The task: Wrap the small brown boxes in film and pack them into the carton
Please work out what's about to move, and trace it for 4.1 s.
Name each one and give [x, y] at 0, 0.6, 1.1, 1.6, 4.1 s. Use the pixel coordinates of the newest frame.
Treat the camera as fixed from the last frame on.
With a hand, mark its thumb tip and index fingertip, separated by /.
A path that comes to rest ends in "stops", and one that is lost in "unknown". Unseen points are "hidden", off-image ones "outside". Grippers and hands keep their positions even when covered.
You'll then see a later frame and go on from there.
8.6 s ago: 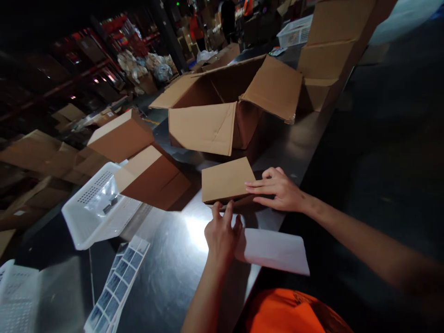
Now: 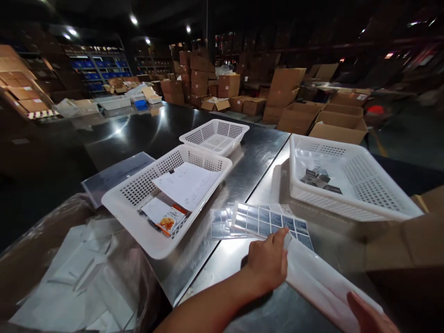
white label backing sheet: [326, 282] [326, 282] [325, 281] [311, 268] outside
left hand: [285, 255]/[285, 229] [284, 254]/[285, 228] [284, 253]/[285, 228] [274, 229]/[259, 207] outside/[358, 307]

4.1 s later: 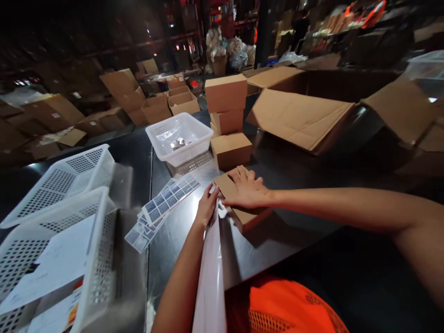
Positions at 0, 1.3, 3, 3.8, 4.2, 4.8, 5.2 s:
small brown cardboard box: [243, 201] [271, 217] [251, 183] [242, 165] [243, 161] [245, 159] [243, 147]
white label backing sheet: [211, 273] [222, 278] hidden [222, 265] [219, 258] [229, 249] [239, 236]
batch of small barcoded boxes: hidden [262, 237] hidden hidden hidden hidden [243, 180]
left hand: [217, 187]/[214, 186] [244, 216]/[233, 210] unknown
right hand: [221, 202]/[228, 174] [280, 212]/[271, 212] [275, 194]/[266, 184] [262, 185]/[264, 161] [267, 188]/[264, 159] [269, 181]/[266, 157] [268, 174]/[268, 137]

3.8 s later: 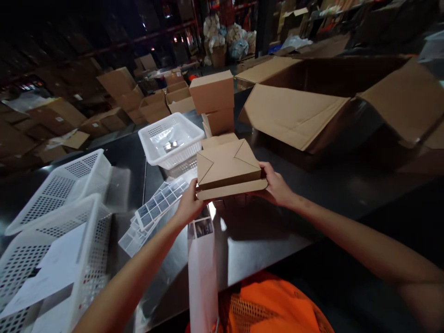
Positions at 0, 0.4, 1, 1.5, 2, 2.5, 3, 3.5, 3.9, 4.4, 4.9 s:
small brown cardboard box: [228, 169] [228, 165] [230, 163] [228, 152] [218, 117] [215, 128] stops
white label backing sheet: [203, 273] [198, 267] [209, 258] [220, 244] [164, 231] [190, 256] [215, 281] [245, 230] [220, 231] [228, 238] [226, 247]
left hand: [215, 198]/[206, 182] [209, 189]/[202, 177] [212, 189]/[203, 179] [211, 174]/[200, 163] [189, 131]/[192, 137] unknown
right hand: [246, 191]/[251, 164] [252, 193]/[251, 163] [254, 185]/[253, 160] [253, 179]/[253, 140] [246, 112]/[244, 100] [230, 123]/[240, 106] [210, 253]/[208, 211] [245, 210]/[235, 197] [226, 226]/[227, 202] [232, 219]/[231, 210] [230, 224]/[222, 223]

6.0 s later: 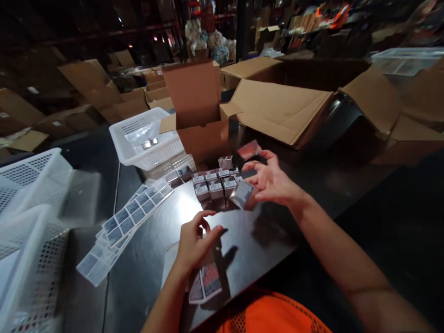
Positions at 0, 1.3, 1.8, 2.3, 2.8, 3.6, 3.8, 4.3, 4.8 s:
white label backing sheet: [200, 276] [200, 276] [200, 276] [200, 276] [200, 276] [189, 253] [198, 256] stops
small glossy brown product box: [241, 194] [216, 214] [216, 214] [216, 214] [202, 207] [176, 203] [190, 205] [215, 219] [214, 219]
left hand: [219, 226]/[214, 217] [208, 221]/[203, 205] [210, 221]/[205, 206] [210, 222]/[206, 206] [201, 217]/[188, 204] [182, 209]/[164, 204] [192, 218]/[180, 204] [211, 233]/[204, 210] [213, 232]/[204, 210]
right hand: [254, 193]/[254, 158] [220, 205]/[224, 184] [217, 205]/[224, 185] [216, 205]/[225, 186] [217, 212]/[230, 187] [208, 245]/[201, 250] [221, 222]/[223, 221] [218, 208]/[223, 188] [218, 208]/[224, 188]

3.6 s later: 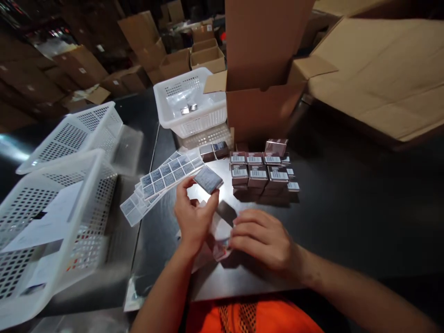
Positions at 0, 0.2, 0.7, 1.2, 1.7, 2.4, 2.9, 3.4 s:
white label backing sheet: [216, 244] [232, 260] stops
small glossy brown product box: [207, 181] [223, 188] [252, 213] [251, 213] [252, 213] [250, 222] [248, 224] [337, 208]
left hand: [214, 190]/[195, 179] [223, 203]/[212, 183] [242, 227]/[238, 199] [244, 227]/[239, 199] [244, 227]/[238, 199] [243, 234]/[242, 203] [243, 220]/[241, 209] [230, 203]/[229, 196]
right hand: [240, 243]/[231, 245] [270, 229]/[274, 229] [265, 207]/[272, 181] [265, 206]/[274, 181] [265, 206]/[275, 182] [260, 220]/[254, 186] [257, 227]/[251, 187] [336, 209]/[354, 177]

